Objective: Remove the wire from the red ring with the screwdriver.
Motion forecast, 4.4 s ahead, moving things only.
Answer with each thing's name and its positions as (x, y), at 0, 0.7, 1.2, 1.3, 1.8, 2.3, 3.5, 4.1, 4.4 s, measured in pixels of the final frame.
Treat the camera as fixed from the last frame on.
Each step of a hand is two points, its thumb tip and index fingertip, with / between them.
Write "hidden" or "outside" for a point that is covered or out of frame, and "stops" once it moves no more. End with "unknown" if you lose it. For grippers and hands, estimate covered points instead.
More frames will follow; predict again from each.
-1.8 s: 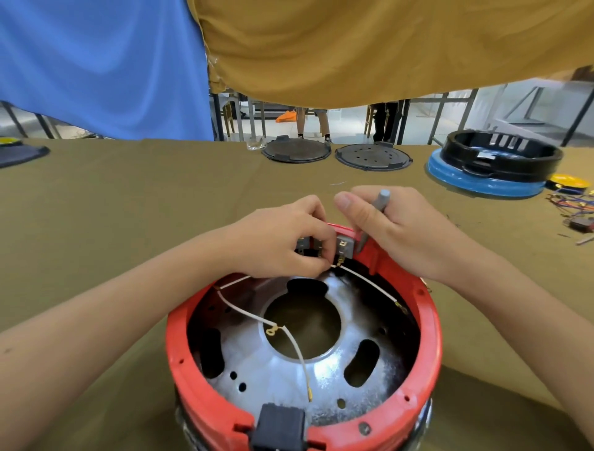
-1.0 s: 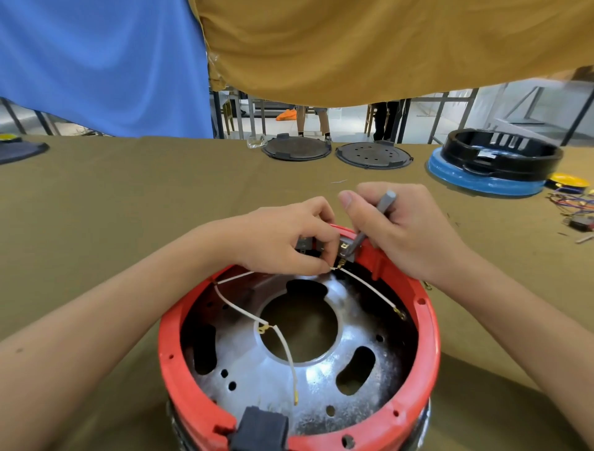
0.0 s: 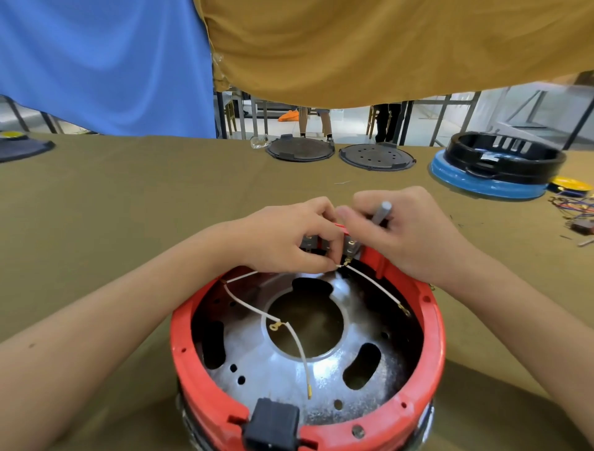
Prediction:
slim gray screwdriver: (368, 229) (371, 218) (376, 227) (376, 226) (380, 222) (376, 233) (380, 226) (383, 223) (367, 225)
white wire with brass terminals: (252, 273) (252, 274) (252, 273) (253, 273) (255, 274) (254, 275) (259, 273) (272, 267) (267, 269)
left hand: (338, 268)/(341, 268) (337, 269)/(337, 269) (335, 270)/(338, 270) (335, 270)/(340, 270) (337, 268)/(338, 268) (335, 267)/(339, 267) (336, 269)/(335, 271) (322, 257)/(327, 240) (316, 265)/(320, 263)
right hand: (338, 206)/(383, 232) (352, 189)/(376, 223) (337, 221)/(369, 247) (336, 212)/(369, 245) (352, 194)/(361, 239) (335, 230)/(364, 251) (347, 202)/(392, 228) (339, 216)/(370, 233) (325, 233)/(344, 236)

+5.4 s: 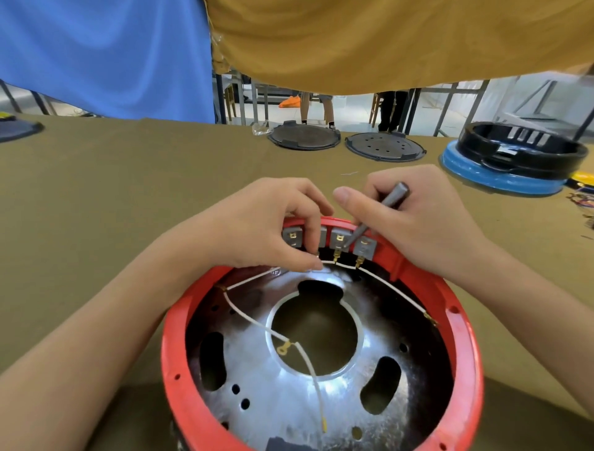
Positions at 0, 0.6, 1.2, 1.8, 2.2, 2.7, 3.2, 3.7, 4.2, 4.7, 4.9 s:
slim gray screwdriver: (375, 217) (352, 222) (353, 224) (326, 218) (337, 221) (334, 210) (334, 207) (330, 202) (336, 202) (360, 194) (391, 212)
white wire with brass terminals: (271, 271) (264, 275) (267, 274) (263, 279) (257, 279) (253, 274) (252, 274) (309, 260) (308, 263) stops
left hand: (322, 264)/(315, 253) (312, 270)/(313, 271) (288, 268)/(281, 258) (301, 274)/(296, 273) (296, 276)/(289, 270) (303, 271)/(299, 268) (307, 270)/(303, 264) (311, 268)/(301, 265) (309, 270)/(307, 266) (313, 281)/(292, 268) (315, 278)/(316, 264)
right hand: (336, 188)/(373, 225) (313, 221)/(330, 238) (310, 232)/(320, 239) (285, 222)/(310, 236) (299, 238)/(306, 234) (299, 208)/(332, 222) (305, 172)/(320, 223) (304, 183)/(320, 221) (314, 152)/(325, 208) (325, 153)/(349, 202) (346, 183)/(385, 216)

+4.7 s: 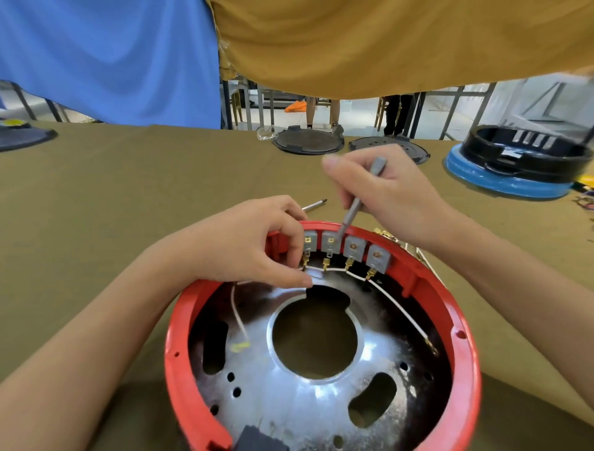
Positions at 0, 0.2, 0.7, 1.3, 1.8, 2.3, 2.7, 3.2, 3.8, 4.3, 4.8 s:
slim gray screwdriver: (360, 198) (390, 216) (388, 228) (379, 227) (387, 223) (385, 218) (386, 215) (386, 221) (382, 220) (379, 221) (433, 228)
white wire with brass terminals: (311, 269) (310, 269) (284, 278) (283, 280) (288, 285) (286, 283) (287, 282) (279, 284) (283, 281) (281, 295) (271, 292)
left hand: (314, 283)/(293, 270) (315, 281)/(316, 267) (339, 277)/(345, 272) (342, 281)/(345, 277) (342, 281)/(342, 276) (340, 279)/(342, 275) (343, 277)/(345, 277) (343, 281)/(346, 279) (351, 280)/(349, 278) (350, 282)/(348, 284) (365, 291)/(370, 284)
right hand: (325, 158)/(349, 206) (346, 188)/(384, 220) (345, 209)/(385, 236) (348, 202)/(371, 242) (351, 191)/(384, 229) (346, 190)/(368, 230) (350, 193)/(356, 223) (360, 211)/(364, 227) (358, 196)/(374, 218) (352, 202)/(373, 224) (383, 196)/(428, 228)

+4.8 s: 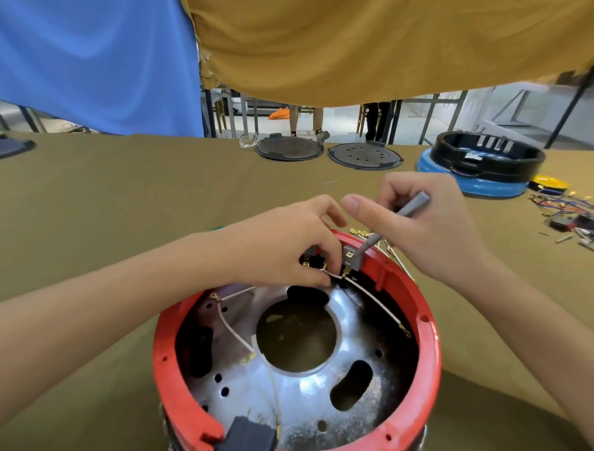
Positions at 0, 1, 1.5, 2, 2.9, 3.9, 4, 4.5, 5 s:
red ring housing with metal base: (296, 353) (295, 355) (294, 355) (294, 355) (295, 355) (298, 356) (298, 353) (300, 339) (309, 335)
slim gray screwdriver: (389, 224) (381, 234) (378, 232) (378, 229) (371, 227) (377, 234) (378, 234) (384, 224) (356, 220)
white wire with brass terminals: (251, 289) (257, 290) (258, 291) (259, 291) (260, 291) (255, 290) (254, 287) (263, 275) (265, 275)
left hand: (336, 284)/(340, 277) (347, 282)/(343, 281) (346, 284)/(340, 281) (346, 283)/(342, 281) (347, 282)/(343, 282) (342, 279)/(337, 277) (342, 275)/(336, 274) (329, 261)/(310, 256) (321, 260)/(311, 256)
right hand: (345, 198)/(386, 225) (342, 210)/(384, 236) (356, 219)/(366, 236) (355, 218)/(370, 227) (354, 223)/(363, 230) (325, 223)/(366, 237) (324, 238)/(369, 238) (362, 240)/(355, 231) (332, 226)/(340, 228)

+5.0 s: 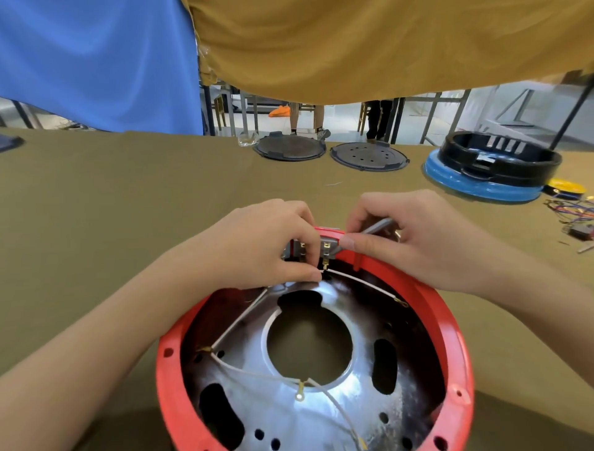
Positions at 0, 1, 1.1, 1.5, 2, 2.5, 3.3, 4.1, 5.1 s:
slim gray screwdriver: (368, 232) (362, 234) (365, 228) (356, 231) (360, 231) (357, 233) (355, 233) (307, 202) (283, 198)
white wire with brass terminals: (264, 292) (265, 289) (266, 289) (265, 289) (265, 288) (264, 289) (264, 289) (261, 290) (264, 278)
left hand: (327, 275)/(315, 270) (330, 281)/(320, 277) (328, 282)/(320, 278) (327, 281)/(320, 277) (327, 280)/(320, 278) (326, 280)/(320, 278) (326, 284)/(318, 280) (286, 200)/(282, 225) (300, 221)/(268, 226)
right hand: (341, 239)/(349, 240) (347, 190)/(357, 228) (352, 175)/(361, 220) (333, 193)/(354, 224) (332, 220)/(360, 238) (330, 224)/(356, 238) (328, 215)/(363, 233) (323, 198)/(330, 199) (300, 258)/(307, 269)

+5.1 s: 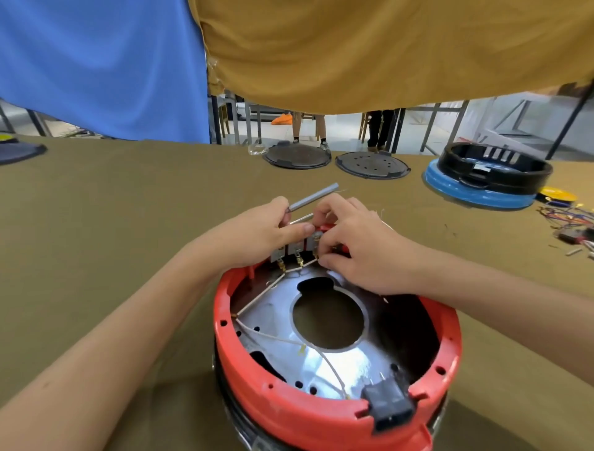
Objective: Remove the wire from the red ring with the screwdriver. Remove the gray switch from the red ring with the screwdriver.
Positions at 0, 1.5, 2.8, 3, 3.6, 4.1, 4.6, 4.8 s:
red ring housing with metal base: (334, 337) (337, 337) (335, 331) (336, 332) (350, 335) (324, 327) (327, 319) (329, 312)
slim gray screwdriver: (299, 204) (286, 200) (279, 198) (275, 198) (274, 202) (249, 206) (274, 184) (264, 181)
white wire with brass terminals: (283, 274) (291, 252) (378, 220) (374, 222) (353, 202) hidden hidden hidden
left hand: (314, 224)/(285, 228) (311, 220)/(276, 228) (301, 232)/(268, 229) (302, 232)/(271, 227) (302, 241)/(269, 227) (261, 241)/(235, 229) (295, 226)/(265, 217) (272, 227)/(253, 210)
right hand: (315, 256)/(320, 267) (326, 217)/(328, 226) (389, 215)/(390, 211) (385, 239)/(382, 231) (349, 238)/(325, 219) (346, 272)/(341, 266) (385, 249)/(363, 217) (367, 223)/(373, 205)

